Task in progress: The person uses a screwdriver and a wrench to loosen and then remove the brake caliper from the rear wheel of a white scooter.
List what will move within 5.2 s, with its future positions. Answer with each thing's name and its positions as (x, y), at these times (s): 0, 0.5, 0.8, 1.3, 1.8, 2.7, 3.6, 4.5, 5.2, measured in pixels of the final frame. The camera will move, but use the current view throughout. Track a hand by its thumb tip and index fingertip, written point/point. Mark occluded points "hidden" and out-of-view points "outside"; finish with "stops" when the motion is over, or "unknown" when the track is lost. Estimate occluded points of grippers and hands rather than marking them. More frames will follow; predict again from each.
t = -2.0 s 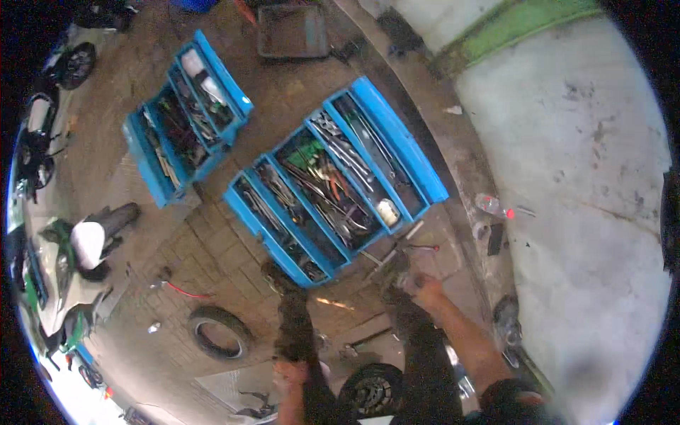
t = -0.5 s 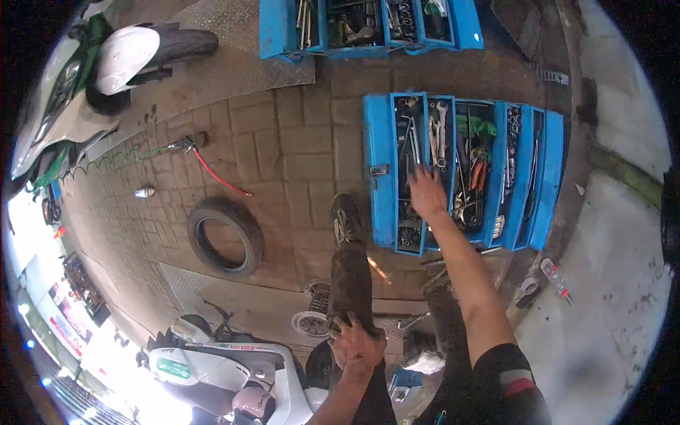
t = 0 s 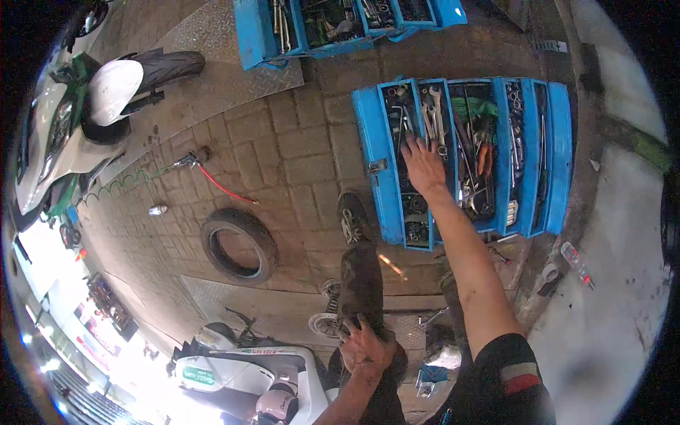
small silver combination wrench: hidden hidden hidden hidden hidden hidden hidden (169, 354) (215, 377)
left hand: (391, 334)/(357, 315) (391, 338)/(356, 315) (391, 338)/(355, 316) (397, 331)/(364, 312) (320, 353)/(322, 344) (235, 346)/(250, 344) (177, 390)/(182, 393) (178, 379)/(189, 388) (170, 371)/(177, 378)
right hand: (411, 158)/(407, 146) (412, 166)/(405, 145) (407, 159)/(398, 145) (411, 174)/(411, 160) (366, 257)/(365, 228) (105, 214)/(107, 196) (113, 281)/(112, 272) (165, 356)/(165, 350) (212, 379)/(215, 377)

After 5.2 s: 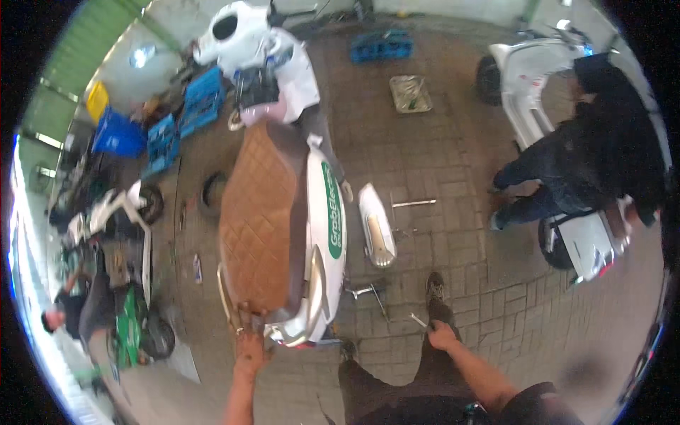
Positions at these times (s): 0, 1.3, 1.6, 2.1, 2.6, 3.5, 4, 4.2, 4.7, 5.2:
small silver combination wrench: (420, 321) (384, 282) (372, 278) (347, 270) (339, 275) (329, 262) (335, 271) (335, 271) (345, 270) (343, 267)
black brake caliper: hidden (340, 291) (343, 284) (344, 281) (344, 278) stops
left hand: (268, 350)/(257, 322) (340, 287)/(333, 287) (335, 291)/(345, 280) (335, 288)/(345, 279) (337, 286)/(341, 274) (336, 286)/(344, 277) (337, 285)/(344, 275) (337, 285)/(344, 276) (336, 287)/(343, 277) (338, 285)/(336, 275)
right hand: (422, 331)/(428, 326) (392, 274)/(389, 271) (370, 259)/(369, 254) (352, 267)/(354, 261) (346, 275)/(340, 269) (339, 270)/(333, 263) (345, 271)/(341, 268) stops

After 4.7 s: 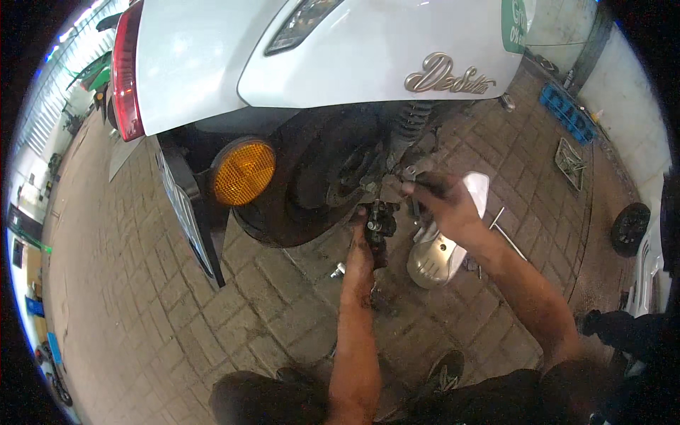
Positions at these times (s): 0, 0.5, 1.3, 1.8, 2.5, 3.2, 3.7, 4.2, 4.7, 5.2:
black brake caliper: (379, 222) (382, 222) (365, 221) (364, 216) (347, 207) (347, 198) (331, 203) (347, 205) (361, 204) (351, 201)
left hand: (358, 214)/(377, 223) (360, 219)/(364, 217) (378, 234)/(356, 222) (364, 225)/(351, 217) (329, 189)/(312, 189) (355, 180)/(336, 168) (341, 191)/(328, 180) (358, 197)/(348, 184) (374, 202)/(362, 183) (362, 199)/(354, 186)
right hand: (411, 190)/(412, 185) (410, 208)/(402, 197) (399, 228)/(397, 204) (406, 216)/(404, 192) (385, 218)/(386, 196) (371, 206)/(371, 197) (361, 231)/(361, 220) (372, 229)/(374, 214) (385, 218)/(384, 200) (365, 222)/(376, 209)

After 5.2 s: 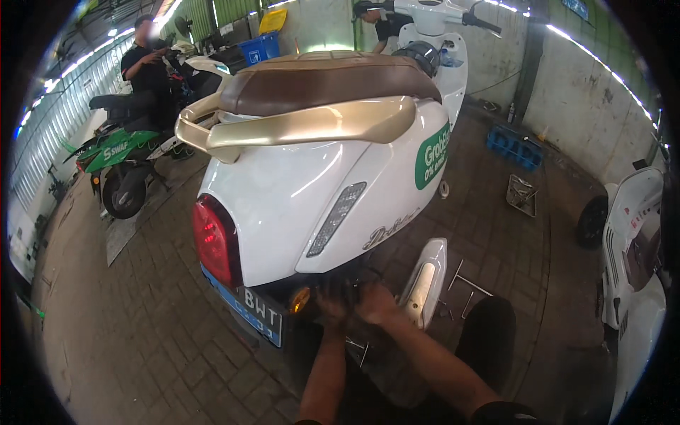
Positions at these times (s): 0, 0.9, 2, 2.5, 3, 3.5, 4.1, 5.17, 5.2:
small silver combination wrench: hidden hidden (360, 298) (354, 298) (416, 303) (391, 327) (392, 331) (371, 299) (370, 296)
black brake caliper: (341, 289) (338, 291) (338, 281) (337, 287) (329, 296) (333, 298) stops
left hand: (348, 286)/(341, 279) (341, 282)/(337, 277) (348, 274)/(345, 268) (341, 285)/(335, 279) (331, 293)/(331, 280) (335, 293)/(329, 286) (324, 298)/(334, 280) (331, 295)/(326, 285) (331, 295)/(326, 285)
right hand: (354, 301)/(359, 291) (366, 306)/(362, 294) (362, 301)/(360, 295) (361, 302)/(356, 299) (417, 311)/(417, 309) (402, 328)/(403, 327) (400, 338)/(404, 333) (385, 307)/(386, 301) (384, 304)/(384, 298)

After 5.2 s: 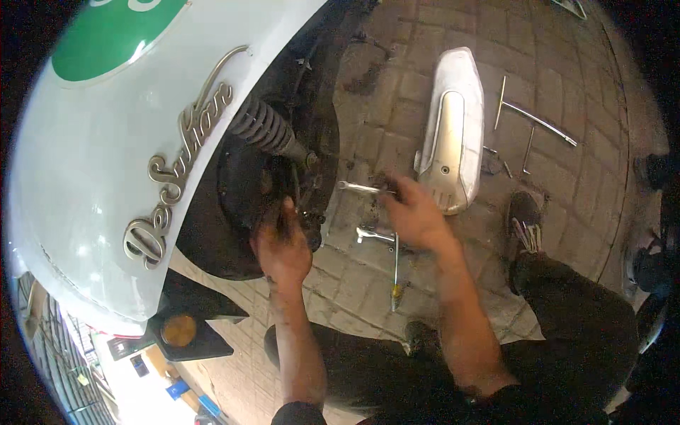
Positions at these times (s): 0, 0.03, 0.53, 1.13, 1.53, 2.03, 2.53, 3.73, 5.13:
small silver combination wrench: (365, 188) (357, 189) (331, 206) (338, 209) (331, 217) (321, 227) hidden hidden (537, 172)
black brake caliper: (296, 225) (297, 225) (294, 223) (292, 220) (298, 218) (299, 219) (304, 224) (313, 222) (297, 238)
left hand: (292, 217)/(283, 204) (293, 217)/(283, 204) (296, 215)/(285, 205) (304, 215)/(288, 202) (292, 205)/(282, 205) (294, 207)/(283, 195) (294, 227)/(276, 205) (308, 206)/(291, 199) (253, 253)/(293, 203)
right hand: (389, 196)/(393, 180) (381, 197)/(386, 180) (336, 207)/(345, 199) (339, 217)/(347, 204) (324, 252)/(334, 229) (306, 250)/(330, 228) (336, 240)/(344, 209) (344, 228)/(349, 197) (523, 129)/(512, 111)

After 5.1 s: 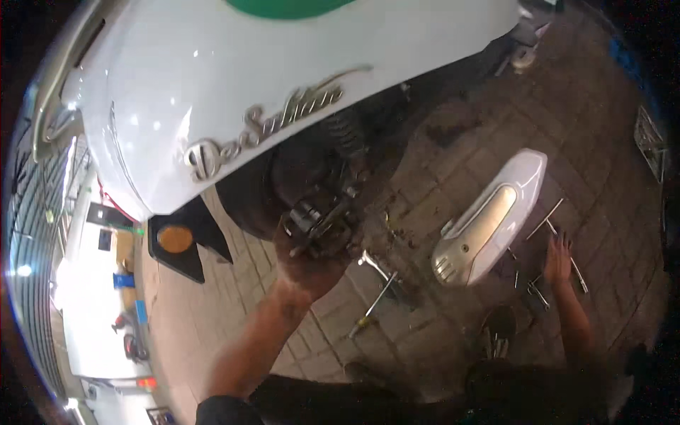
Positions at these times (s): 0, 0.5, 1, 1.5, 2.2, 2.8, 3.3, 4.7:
black brake caliper: (320, 226) (324, 227) (311, 222) (318, 224) (321, 224) (322, 230) (306, 221) (301, 208)
silver T-handle socket wrench: (558, 236) (557, 235) (335, 217) (321, 217) (317, 211) (366, 228) (365, 201) (353, 187)
yellow-handled screwdriver: (372, 308) (372, 308) (372, 308) (372, 308) (372, 308) (372, 308) (372, 308) (268, 276)
left hand: (278, 215)/(334, 198) (282, 216)/(334, 197) (273, 227)/(322, 199) (268, 213)/(332, 197) (283, 216)/(326, 196) (296, 213)/(339, 203) (297, 231)/(340, 222) (263, 313)/(264, 299)
right hand: (551, 255)/(552, 235) (556, 235)/(555, 212) (385, 206)/(393, 210) (370, 207)/(375, 205) (378, 215)/(381, 184) (342, 235)/(345, 210) (322, 221)/(329, 198) (321, 203)/(337, 185)

